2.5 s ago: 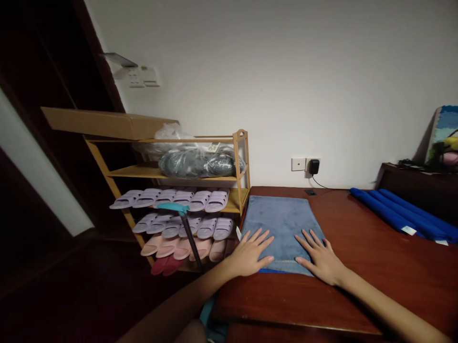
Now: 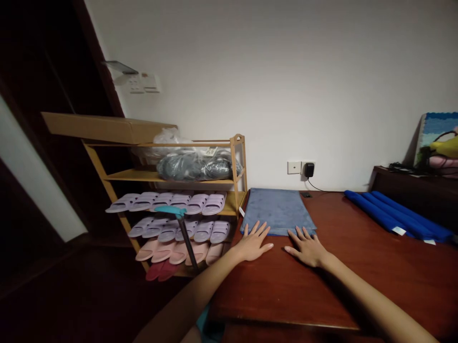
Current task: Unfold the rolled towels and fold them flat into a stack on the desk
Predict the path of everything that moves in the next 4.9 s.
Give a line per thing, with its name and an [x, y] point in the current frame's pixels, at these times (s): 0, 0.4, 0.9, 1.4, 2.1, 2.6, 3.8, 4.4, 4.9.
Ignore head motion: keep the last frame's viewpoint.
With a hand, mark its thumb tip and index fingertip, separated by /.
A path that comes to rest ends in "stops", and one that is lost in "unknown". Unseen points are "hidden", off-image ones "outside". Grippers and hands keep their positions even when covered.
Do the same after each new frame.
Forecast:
bright blue towel: [375, 212] [375, 212] [375, 212] [375, 212] [380, 215] [351, 261] [301, 285] [294, 289] [293, 286]
left hand: [274, 246]/[272, 227] [271, 238]/[270, 225] [267, 237]/[265, 226] [267, 234]/[266, 224] [266, 233]/[266, 226] [272, 240]/[274, 233] [245, 285]/[258, 278] [234, 277]/[250, 270] [240, 253]/[248, 251]
right hand: [285, 248]/[289, 231] [285, 244]/[289, 228] [279, 245]/[283, 229] [369, 222]/[380, 216] [371, 231]/[381, 231] [354, 260]/[345, 247] [352, 301]/[339, 285] [353, 309]/[336, 290] [339, 315]/[325, 297]

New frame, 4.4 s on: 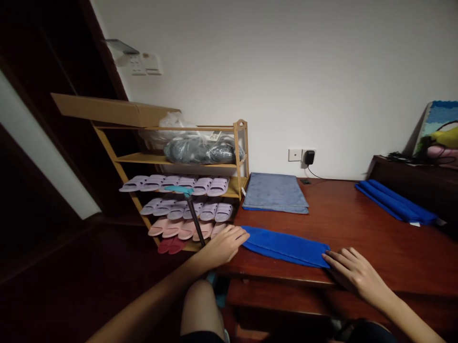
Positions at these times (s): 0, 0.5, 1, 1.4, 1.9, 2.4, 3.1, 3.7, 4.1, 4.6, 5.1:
bright blue towel: [286, 248] [284, 246] [288, 231] [287, 237] [283, 237] [286, 241] [301, 240] [300, 240] [299, 240] [304, 244] [309, 260]
left hand: [236, 244]/[250, 239] [242, 225]/[248, 224] [281, 198]/[286, 199] [265, 205]/[276, 196] [274, 242]/[276, 226] [277, 236]/[278, 221] [289, 243]/[287, 225] [283, 218]/[275, 207] [281, 211]/[275, 215] [273, 206]/[267, 209] [251, 219]/[244, 217]
right hand: [335, 270]/[322, 256] [322, 272]/[313, 259] [288, 270]/[279, 261] [297, 259]/[293, 260] [277, 237]/[281, 246] unknown

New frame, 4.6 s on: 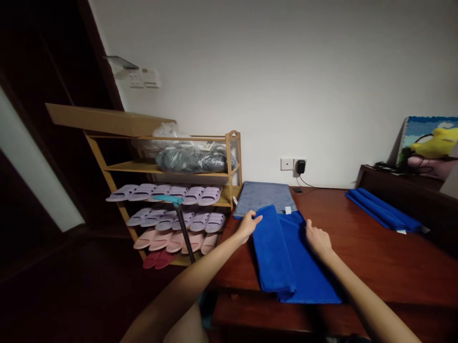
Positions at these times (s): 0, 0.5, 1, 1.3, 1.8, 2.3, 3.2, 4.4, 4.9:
bright blue towel: [292, 255] [298, 273] [296, 268] [291, 261] [300, 268] [301, 268] [291, 246] [302, 248] [298, 247]
left hand: [262, 216]/[257, 219] [240, 230]/[233, 227] [238, 228]/[235, 223] [236, 226]/[236, 224] [232, 219]/[230, 223] [228, 209]/[226, 213] [229, 200]/[229, 204] [236, 257]/[241, 236] [226, 259]/[229, 238]
right hand: [312, 231]/[310, 227] [342, 239]/[343, 238] [353, 237]/[356, 238] [350, 232]/[351, 234] [378, 235]/[379, 237] [386, 227]/[387, 228] [363, 207]/[362, 215] [344, 228]/[347, 219] [359, 253]/[358, 237]

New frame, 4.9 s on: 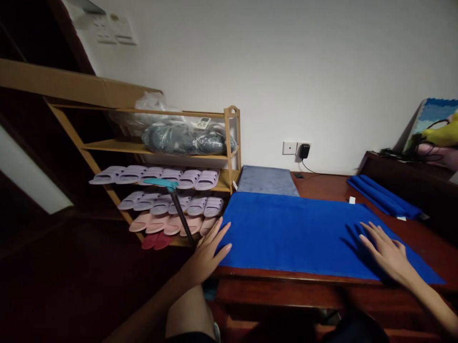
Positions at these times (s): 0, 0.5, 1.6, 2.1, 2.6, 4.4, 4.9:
bright blue towel: [302, 233] [303, 236] [302, 236] [301, 233] [300, 243] [336, 220] [308, 211]
left hand: [229, 247]/[231, 226] [229, 243]/[228, 217] [300, 194]/[297, 191] [302, 183]/[296, 186] [299, 175]/[293, 174] [236, 123]/[236, 122] [187, 103]/[184, 103]
right hand: [362, 240]/[361, 224] [367, 270]/[360, 252] unknown

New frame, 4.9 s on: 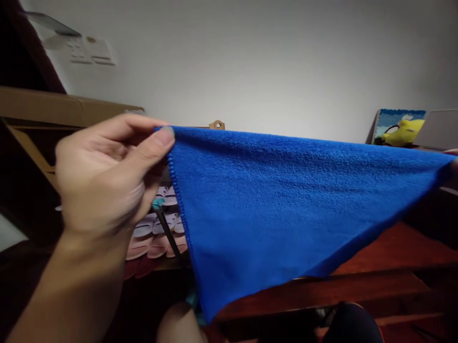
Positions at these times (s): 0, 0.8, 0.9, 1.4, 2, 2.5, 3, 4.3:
bright blue towel: [283, 210] [279, 247] [278, 245] [275, 253] [276, 247] [278, 245] [278, 246] hidden
left hand: [182, 136]/[179, 133] [222, 201]/[221, 197] [229, 197]/[228, 196] [239, 205]/[237, 208] [238, 200]/[239, 203] [244, 199]/[248, 195] [267, 209]/[263, 199] unknown

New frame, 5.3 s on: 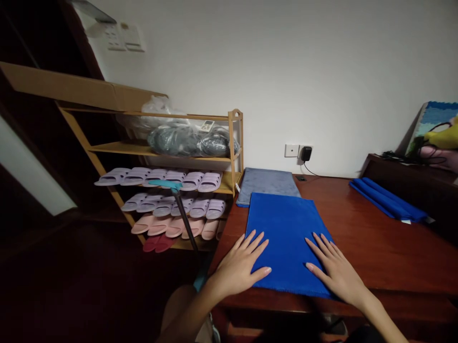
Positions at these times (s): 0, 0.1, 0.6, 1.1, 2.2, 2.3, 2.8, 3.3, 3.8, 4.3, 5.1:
grey-blue folded towel stack: [269, 184] [269, 184] [269, 184] [269, 184] [271, 190] [272, 193] [276, 205] stops
bright blue towel: [288, 240] [288, 240] [288, 240] [291, 240] [289, 255] [291, 260] [289, 267] [295, 274] [297, 270] [305, 240] [286, 205]

